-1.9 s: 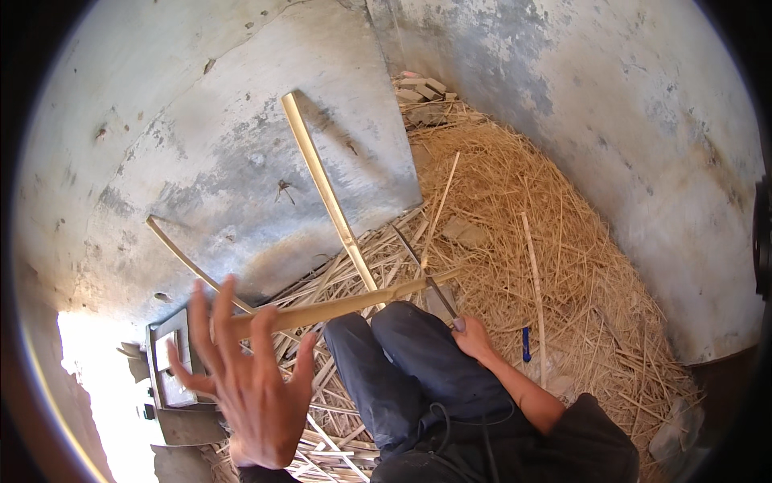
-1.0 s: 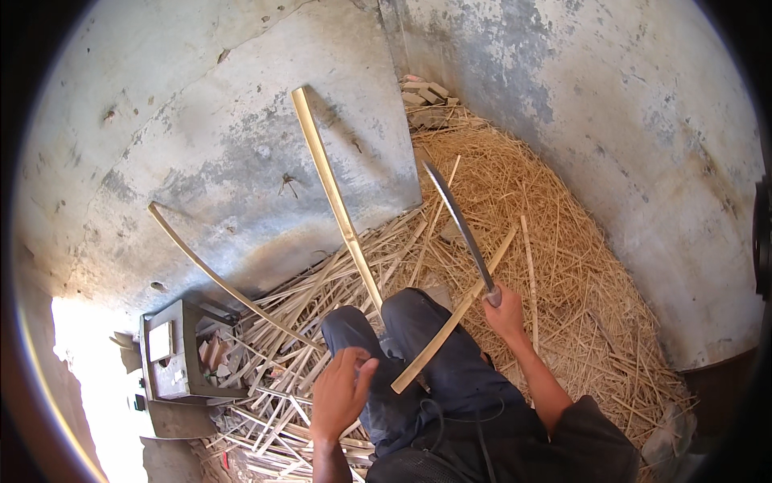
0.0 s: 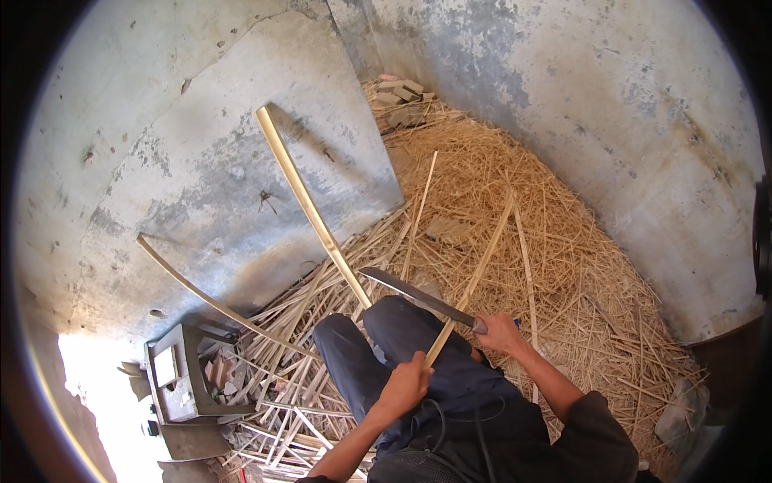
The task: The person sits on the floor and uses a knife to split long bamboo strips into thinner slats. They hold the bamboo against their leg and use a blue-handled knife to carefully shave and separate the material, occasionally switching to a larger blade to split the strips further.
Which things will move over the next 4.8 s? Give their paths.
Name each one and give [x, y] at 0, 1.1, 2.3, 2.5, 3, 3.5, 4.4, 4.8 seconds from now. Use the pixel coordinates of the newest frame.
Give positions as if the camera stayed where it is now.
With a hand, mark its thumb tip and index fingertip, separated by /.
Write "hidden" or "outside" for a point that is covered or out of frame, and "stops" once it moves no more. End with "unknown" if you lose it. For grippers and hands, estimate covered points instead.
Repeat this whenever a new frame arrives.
long bamboo strip: [468, 293] [442, 281] [441, 275] [446, 270] [428, 295] [432, 295] [373, 260] [376, 239]
long-bladed machete: [425, 298] [447, 209] [461, 192] [398, 280] [494, 184] [400, 282] [545, 277] [547, 302]
left hand: [431, 370]/[421, 364] [387, 381]/[378, 364] [384, 371]/[379, 374] [395, 363]/[390, 362] [363, 391]/[353, 390] [367, 388]/[357, 384] [342, 393]/[353, 406] [348, 383]/[364, 397]
right hand: [478, 330]/[479, 324] [497, 266]/[498, 260] [496, 251]/[501, 244] [470, 290]/[469, 280] [507, 244]/[509, 241] [469, 285]/[466, 277] [544, 308]/[551, 311] [551, 336]/[559, 334]

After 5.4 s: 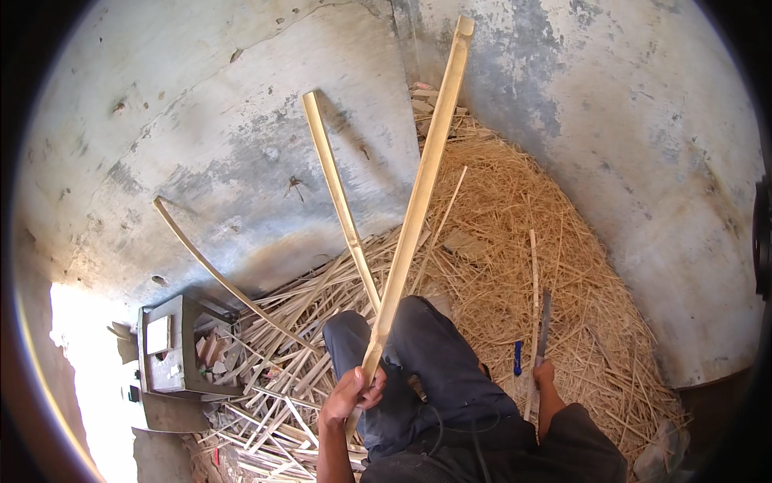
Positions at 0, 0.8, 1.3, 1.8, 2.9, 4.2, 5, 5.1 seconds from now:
long bamboo strip: [413, 226] [433, 222] [442, 208] [430, 201] [438, 206] [443, 216] [462, 296] [455, 297]
blue-handled utility knife: [517, 357] [517, 351] [519, 350] [515, 353] [488, 293] [407, 333] [552, 174] [553, 178]
left hand: [354, 368]/[378, 388] [375, 339]/[403, 365] [374, 341]/[409, 368] [371, 341]/[403, 365] [374, 351]/[407, 375] [405, 368]/[398, 366] [391, 414]/[379, 415] [389, 411]/[376, 412]
right hand: [532, 368]/[544, 362] [509, 360]/[507, 359] [512, 363]/[521, 352] [507, 363]/[521, 353] [491, 299]/[492, 284] [439, 334]/[440, 304] [554, 167]/[551, 167] [559, 172]/[548, 176]

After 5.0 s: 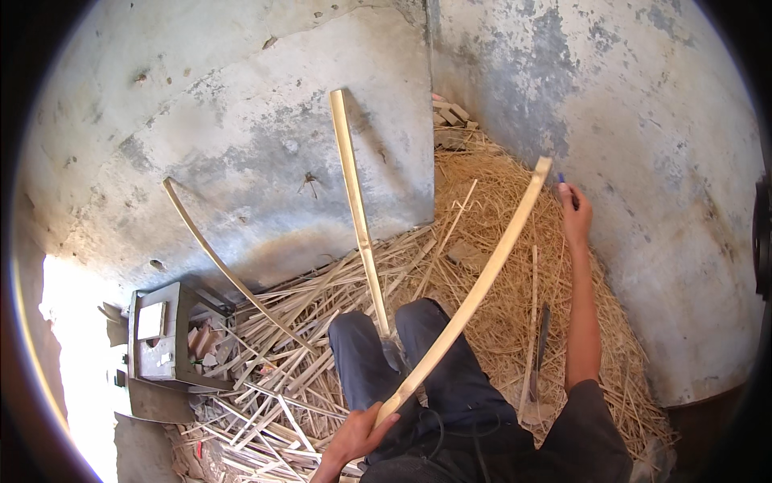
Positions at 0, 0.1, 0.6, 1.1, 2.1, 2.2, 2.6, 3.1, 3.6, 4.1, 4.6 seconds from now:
long bamboo strip: [472, 302] [465, 303] [480, 281] [494, 276] [494, 240] [493, 236] [491, 225] [495, 223] [487, 221] [488, 237] [471, 224]
blue-handled utility knife: [567, 191] [567, 195] [512, 261] [530, 247] [456, 343] [453, 344] [451, 340] [455, 339] [451, 335] [526, 265] [478, 320]
left hand: [396, 416]/[383, 417] [394, 413]/[379, 414] [422, 381]/[408, 377] [427, 372]/[430, 370] [438, 354]/[424, 340] [438, 354]/[424, 340] [437, 348]/[428, 341] [440, 345]/[434, 341] [433, 341]/[424, 350] [425, 362]/[420, 368] [420, 347]/[412, 349]
right hand: [565, 185]/[561, 186] [569, 190]/[557, 193] [487, 267]/[479, 254] [503, 256]/[491, 235] [447, 357]/[451, 324] [443, 357]/[447, 324] [443, 352]/[448, 322] [447, 350]/[454, 319] [444, 344]/[453, 313] [510, 269]/[515, 256] [467, 326]/[472, 311]

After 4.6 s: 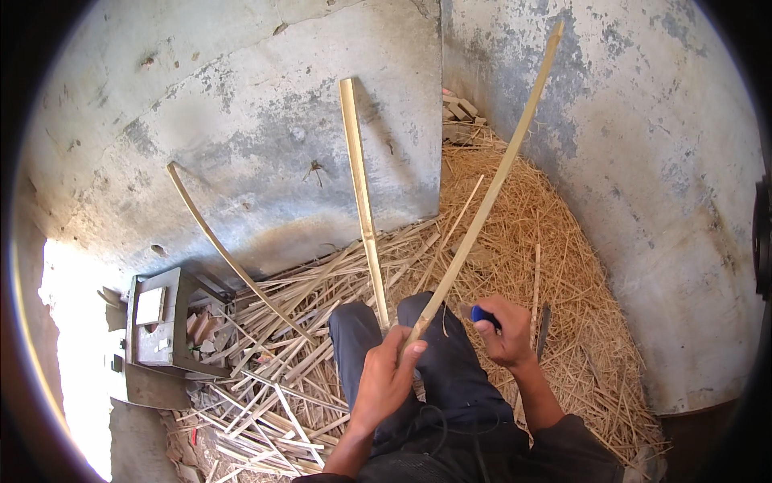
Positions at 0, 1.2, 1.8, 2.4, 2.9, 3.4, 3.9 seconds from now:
long bamboo strip: [480, 219] [493, 231] [470, 222] [484, 227] [484, 230] [473, 245] [473, 233]
blue-handled utility knife: [482, 316] [494, 291] [479, 317] [448, 335] [449, 333] [529, 266] [447, 334]
left hand: [422, 341]/[414, 342] [426, 353]/[415, 352] [398, 344]/[419, 369] [426, 351]/[416, 348] [429, 347]/[413, 345] [411, 364]/[400, 368] [421, 353]/[406, 352]
right hand: [471, 322]/[477, 307] [486, 289]/[495, 281] [465, 320]/[475, 306] [437, 346]/[451, 327] [439, 344]/[454, 325] [517, 261]/[522, 261] [434, 344]/[445, 326]

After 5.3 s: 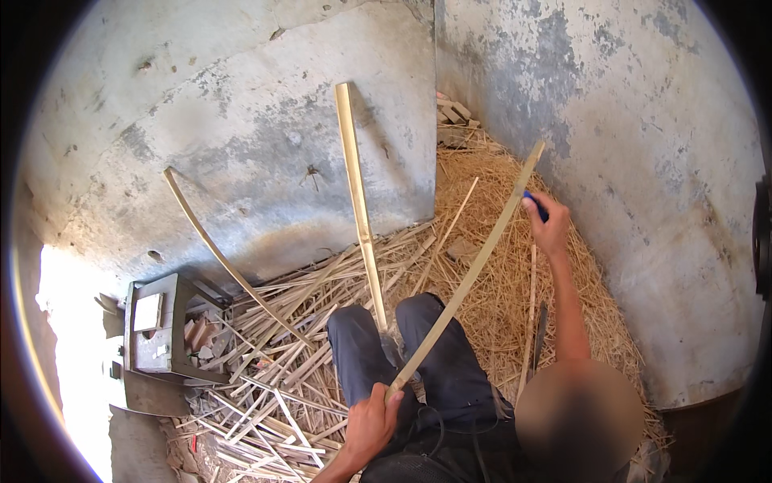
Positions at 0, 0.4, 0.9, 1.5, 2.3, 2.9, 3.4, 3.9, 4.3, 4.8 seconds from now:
long bamboo strip: [458, 297] [457, 294] [429, 311] [428, 242] [473, 246] [468, 222] [466, 225] [465, 267] [453, 297] [445, 312]
blue-handled utility knife: [534, 203] [547, 174] [597, 177] [538, 247] [495, 274] [456, 323] [451, 319] [503, 256] [522, 207] [527, 190]
left hand: [400, 394]/[385, 399] [396, 390]/[385, 396] [363, 398]/[354, 405] [377, 347]/[395, 375] [430, 347]/[412, 335] [427, 344]/[416, 330] [425, 342]/[415, 336] [423, 360]/[410, 361] [411, 386]/[401, 385] [396, 410]/[390, 412]
right hand: [524, 200]/[527, 198] [537, 168]/[541, 169] [590, 170]/[590, 175] [524, 241]/[512, 240] [461, 278]/[458, 261] [443, 338]/[445, 305] [443, 328]/[448, 297] [488, 260]/[494, 239] [515, 203]/[518, 193] [527, 182]/[531, 179]

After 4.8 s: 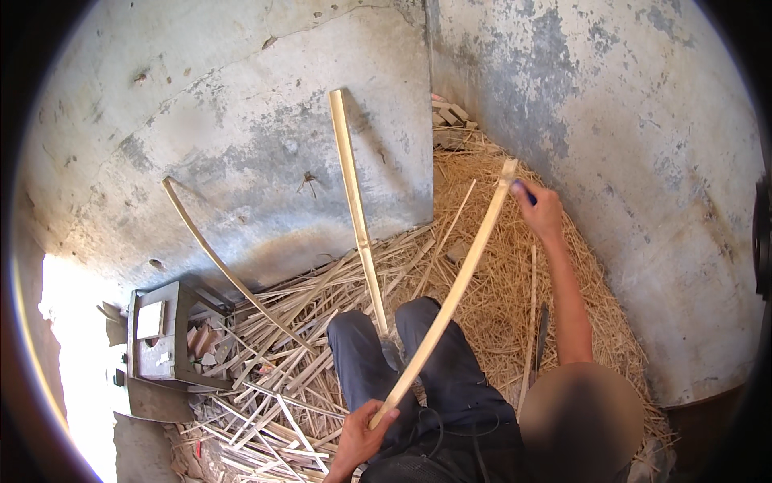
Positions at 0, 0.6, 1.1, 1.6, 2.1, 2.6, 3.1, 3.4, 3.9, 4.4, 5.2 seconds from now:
long bamboo strip: [444, 316] [383, 283] [401, 276] [422, 259] [450, 231] [461, 235] [462, 238] [468, 240] [476, 270] [470, 262] [444, 301]
blue-handled utility knife: [523, 191] [526, 275] [491, 362] [508, 316] [448, 336] [431, 337] [432, 337] [436, 334] [522, 245] [493, 276] [509, 242]
left hand: [396, 415]/[390, 416] [358, 376]/[348, 382] [376, 369]/[368, 373] [393, 357]/[385, 356] [403, 351]/[400, 346] [405, 349]/[405, 348] [407, 351]/[405, 339] [409, 353]/[405, 337] [405, 375]/[403, 362] [413, 363]/[401, 325] [415, 361]/[406, 368]
right hand: [524, 183]/[528, 180] [513, 281]/[522, 276] [482, 381]/[481, 370] [499, 317]/[495, 318] [441, 345]/[446, 326] [423, 349]/[433, 327] [425, 347]/[436, 326] [428, 343]/[442, 324] [505, 245]/[517, 240] [478, 281]/[493, 269] [502, 239]/[510, 231]

